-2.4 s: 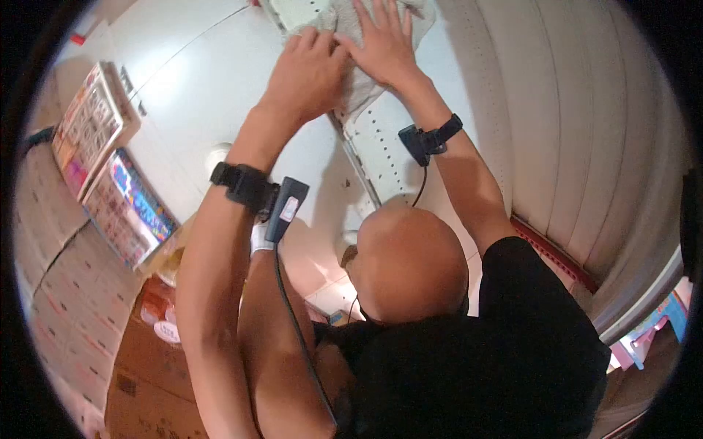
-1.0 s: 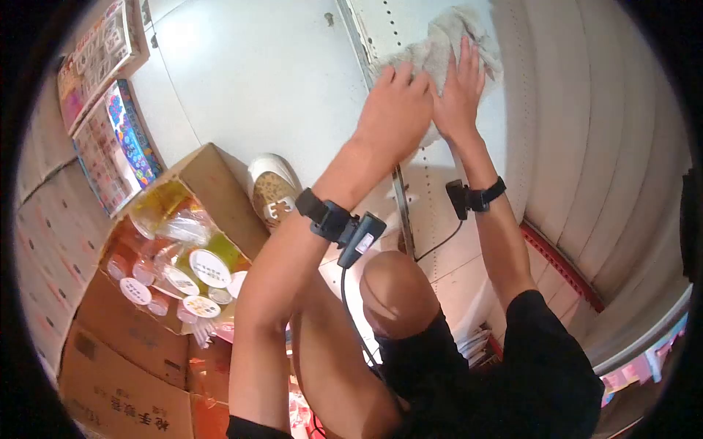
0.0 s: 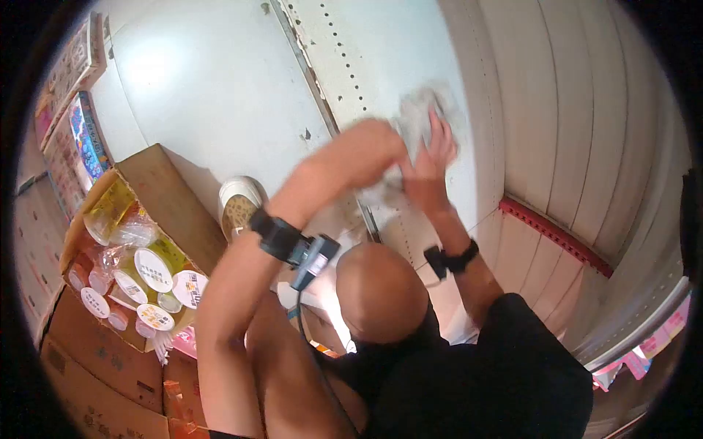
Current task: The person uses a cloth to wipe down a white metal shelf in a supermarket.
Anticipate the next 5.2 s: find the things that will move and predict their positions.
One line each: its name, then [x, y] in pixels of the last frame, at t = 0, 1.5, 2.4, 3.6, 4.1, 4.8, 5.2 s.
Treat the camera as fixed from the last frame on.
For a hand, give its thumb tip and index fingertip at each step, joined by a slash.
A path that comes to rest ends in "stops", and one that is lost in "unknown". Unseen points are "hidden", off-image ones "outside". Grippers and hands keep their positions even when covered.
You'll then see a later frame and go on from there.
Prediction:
grey-white cleaning cloth: [411, 137] [453, 115] [444, 46] [448, 97] [456, 100] [446, 97] [424, 82]
left hand: [383, 162]/[386, 163] [429, 136]/[435, 133] [431, 84]/[436, 67] [423, 143]/[434, 129] [424, 145]/[434, 129] [418, 150]/[428, 134] [403, 104]/[408, 83]
right hand: [395, 150]/[411, 118] [446, 105]/[481, 83] [437, 32]/[467, 5] [485, 116]/[493, 102] [480, 181]/[482, 179] [469, 99]/[477, 88] [431, 57]/[458, 37]

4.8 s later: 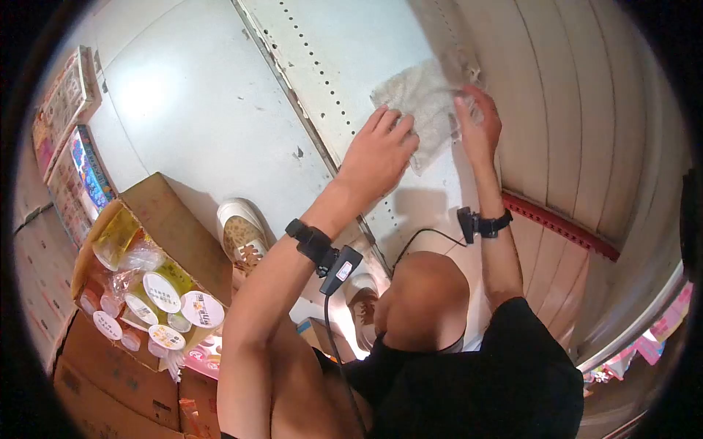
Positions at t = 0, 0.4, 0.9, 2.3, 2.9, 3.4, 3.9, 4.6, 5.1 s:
grey-white cleaning cloth: [428, 101] [405, 89] [446, 159] [423, 131] [425, 143] [402, 197] [422, 236] [450, 240] [465, 179]
left hand: [405, 157]/[413, 140] [386, 113]/[387, 92] [435, 182]/[440, 169] [403, 157]/[414, 144] [407, 165]/[412, 156] [376, 221]/[380, 216] [407, 260]/[413, 254] [430, 264]/[437, 262] [450, 206]/[455, 201]
right hand: [452, 99]/[459, 87] [411, 62]/[435, 38] [444, 142]/[467, 115] [416, 105]/[436, 71] [414, 113]/[438, 80] [384, 183]/[409, 142] [416, 229]/[434, 198] [439, 238]/[461, 214] [463, 157]/[485, 133]

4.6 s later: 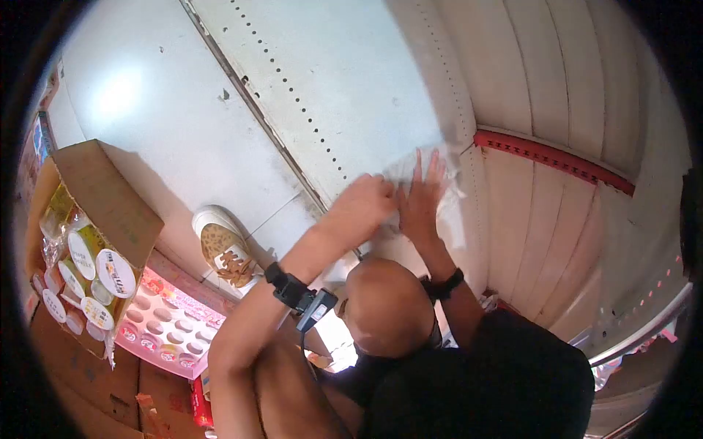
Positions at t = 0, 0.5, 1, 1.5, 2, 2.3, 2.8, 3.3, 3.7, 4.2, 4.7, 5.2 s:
grey-white cleaning cloth: [406, 181] [416, 103] [429, 138] [366, 72] [365, 66] [370, 53] [268, 32] [359, 105] [385, 54] [395, 33] [429, 146] [427, 166]
left hand: [382, 212]/[391, 208] [399, 134]/[405, 128] [406, 166]/[413, 156] [288, 86]/[299, 73] [96, 44]/[113, 23] [369, 103]/[370, 75] [243, 28]/[244, 8] [362, 169]/[365, 146] [385, 109]/[391, 90] [390, 67]/[389, 59] [411, 180]/[416, 172] [405, 191]/[410, 184]
right hand: [396, 185]/[419, 151] [414, 83]/[436, 54] [424, 116]/[458, 93] [353, 37]/[392, 8] [354, 35]/[393, 5] [359, 36]/[388, 8] outside [354, 115]/[354, 69] [388, 52]/[380, 5] [388, 17]/outside [424, 128]/[454, 103] [429, 138]/[453, 116]

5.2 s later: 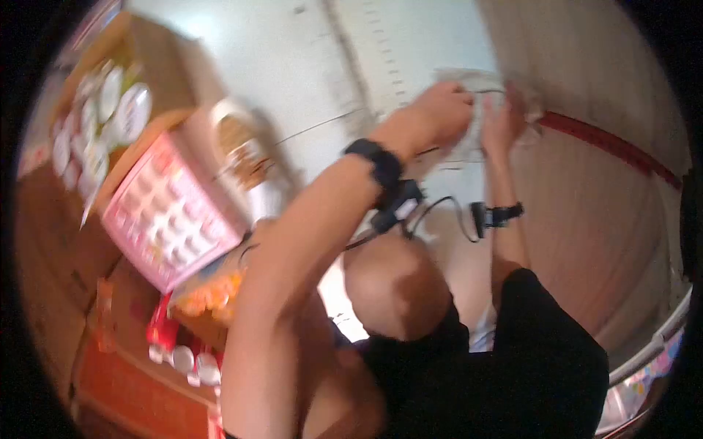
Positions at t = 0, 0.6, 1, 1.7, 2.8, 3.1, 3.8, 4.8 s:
grey-white cleaning cloth: [477, 115] [491, 101] [495, 98] [479, 130] [441, 239] [450, 176] [473, 234] [478, 213]
left hand: [449, 129]/[456, 125] [472, 126]/[472, 113] [478, 133]/[479, 117] [465, 159]/[467, 145] [418, 270]/[429, 263] [431, 202]/[442, 192] [452, 243]/[455, 242] [462, 230]/[467, 227]
right hand: [483, 93]/[509, 77] [488, 97]/[510, 84] [492, 99]/[510, 83] [474, 123]/[497, 101] [429, 242]/[454, 215] [444, 170]/[461, 141] [467, 223]/[495, 202] [478, 197]/[502, 179]

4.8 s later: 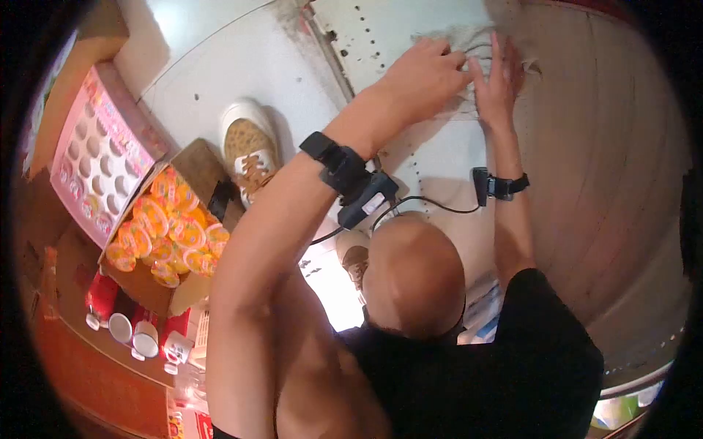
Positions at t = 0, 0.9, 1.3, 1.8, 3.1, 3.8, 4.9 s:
grey-white cleaning cloth: [470, 68] [453, 46] [423, 83] [465, 180] [446, 170] [467, 239] [508, 184]
left hand: [451, 85]/[457, 81] [429, 81]/[433, 74] [399, 124]/[409, 116] [443, 216]/[447, 212] [426, 198]/[439, 187] [450, 237]/[455, 237] [493, 193]/[499, 181]
right hand: [467, 57]/[493, 30] [441, 57]/[463, 24] [413, 86]/[432, 41] [451, 189]/[480, 156] [446, 173]/[463, 144] [454, 246]/[475, 231] [514, 167]/[534, 154]

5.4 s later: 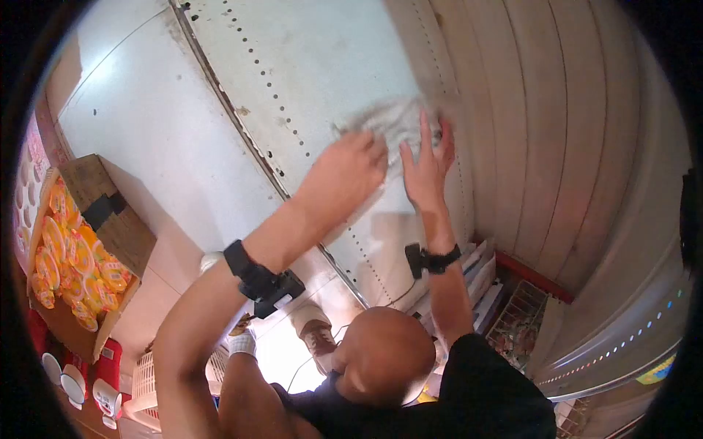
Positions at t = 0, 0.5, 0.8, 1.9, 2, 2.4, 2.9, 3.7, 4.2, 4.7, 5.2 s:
grey-white cleaning cloth: [395, 137] [396, 95] [373, 141] [437, 239] [437, 238] [449, 230] [411, 265] [387, 267] [389, 281] [404, 284] [406, 293]
left hand: [366, 173]/[375, 154] [372, 115]/[377, 94] [342, 191]/[357, 166] [415, 256]/[417, 251] [415, 256]/[418, 248] [431, 250]/[436, 237] [398, 260]/[398, 259] [369, 254]/[375, 256] [362, 290]/[370, 290] [394, 286]/[400, 283] [389, 311]/[404, 295]
right hand: [400, 143]/[428, 111] [397, 80]/[425, 51] [376, 143]/[404, 102] [429, 241]/[454, 228] [433, 237]/[458, 221] [443, 227]/[466, 214] [398, 273]/[432, 253] [377, 273]/[405, 256] [374, 296]/[400, 274] [386, 295]/[410, 276] [388, 313]/[407, 297]

